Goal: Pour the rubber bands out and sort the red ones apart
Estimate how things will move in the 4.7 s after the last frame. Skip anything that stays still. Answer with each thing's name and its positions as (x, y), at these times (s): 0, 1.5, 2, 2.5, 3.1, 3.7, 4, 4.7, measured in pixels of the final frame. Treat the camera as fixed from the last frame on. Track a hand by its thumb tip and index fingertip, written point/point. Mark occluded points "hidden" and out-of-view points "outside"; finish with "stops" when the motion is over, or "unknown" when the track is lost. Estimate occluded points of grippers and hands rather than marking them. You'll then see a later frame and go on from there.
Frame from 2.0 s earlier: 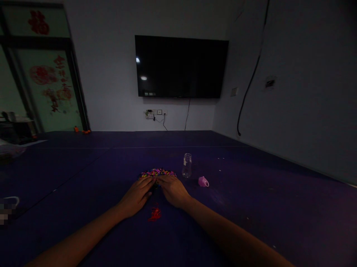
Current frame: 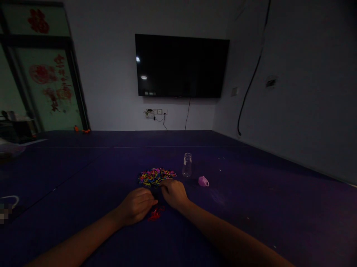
left hand: (152, 205)/(160, 206) (146, 184)/(147, 182) (145, 184)/(148, 177) (147, 188)/(154, 177) (148, 186)/(151, 178) (150, 187)/(153, 180) stops
right hand: (164, 188)/(158, 188) (163, 188)/(157, 189) (163, 189)/(157, 189) (162, 189)/(154, 186) (158, 200)/(153, 199) (154, 212)/(157, 212) stops

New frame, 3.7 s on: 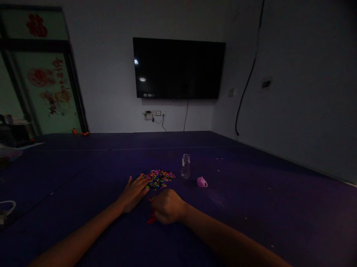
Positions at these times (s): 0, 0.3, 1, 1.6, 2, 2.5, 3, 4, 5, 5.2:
right hand: (153, 214)/(156, 214) (153, 215)/(156, 215) (153, 214)/(155, 213) (153, 213)/(154, 211) (153, 212)/(155, 211) (153, 211)/(155, 211) (153, 211)/(155, 210) (154, 211)/(154, 211) (159, 195)/(156, 196) (161, 191)/(155, 190)

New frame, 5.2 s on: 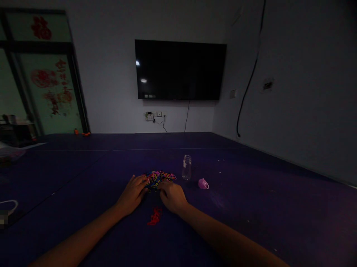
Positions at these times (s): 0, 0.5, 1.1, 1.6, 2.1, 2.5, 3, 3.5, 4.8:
left hand: (147, 189)/(151, 183) (148, 191)/(156, 186) (145, 191)/(156, 185) (143, 192)/(156, 186) (145, 192)/(158, 186) (147, 195)/(158, 191) (147, 194)/(157, 190) unknown
right hand: (162, 192)/(156, 191) (159, 192)/(152, 184) (160, 191)/(151, 188) (160, 188)/(152, 183) (159, 190)/(151, 189) (157, 192)/(154, 196) (156, 193)/(157, 201) (152, 212)/(157, 215) (150, 210)/(158, 212)

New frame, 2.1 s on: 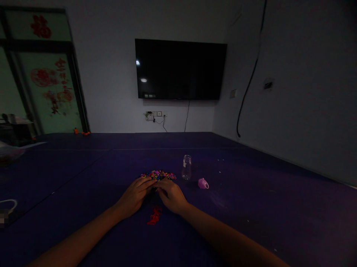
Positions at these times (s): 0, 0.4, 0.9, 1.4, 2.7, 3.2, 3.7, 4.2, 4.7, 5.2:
right hand: (159, 190)/(151, 189) (156, 192)/(153, 196) (156, 193)/(157, 200) (152, 211)/(156, 214) (150, 209)/(157, 211) stops

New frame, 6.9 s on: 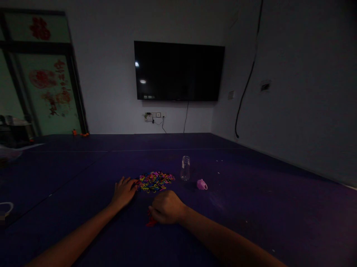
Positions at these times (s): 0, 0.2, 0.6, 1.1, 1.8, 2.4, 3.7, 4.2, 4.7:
red rubber band: hidden (137, 182) (138, 183) (138, 184) (137, 183) (136, 177) (150, 192) stops
right hand: (149, 211)/(156, 213) (149, 210)/(156, 212) (148, 211)/(156, 213) (148, 211)/(156, 213) (148, 211)/(156, 213) (149, 209)/(156, 212) (154, 197)/(149, 199) stops

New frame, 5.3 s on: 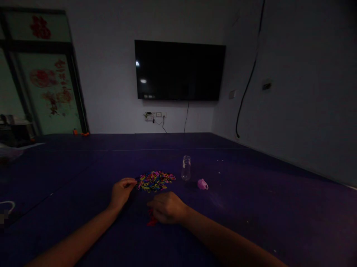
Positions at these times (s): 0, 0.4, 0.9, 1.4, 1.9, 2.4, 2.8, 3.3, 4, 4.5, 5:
left hand: (135, 182)/(136, 184) (135, 182)/(138, 182) (144, 188)/(148, 186) (152, 187)/(157, 177) (152, 187)/(155, 181) (149, 186)/(153, 180) (154, 190)/(159, 183) (151, 188)/(156, 184) (152, 189)/(156, 186) (153, 190)/(158, 188) (153, 190)/(159, 184)
right hand: (153, 211)/(146, 208) (151, 215)/(146, 210) (158, 190)/(159, 194) (170, 182)/(163, 180) (168, 183)/(162, 182) (166, 185)/(160, 183) (163, 186)/(157, 185) (167, 184)/(162, 182) (165, 185)/(160, 182) (164, 187)/(158, 187) (163, 187)/(157, 185)

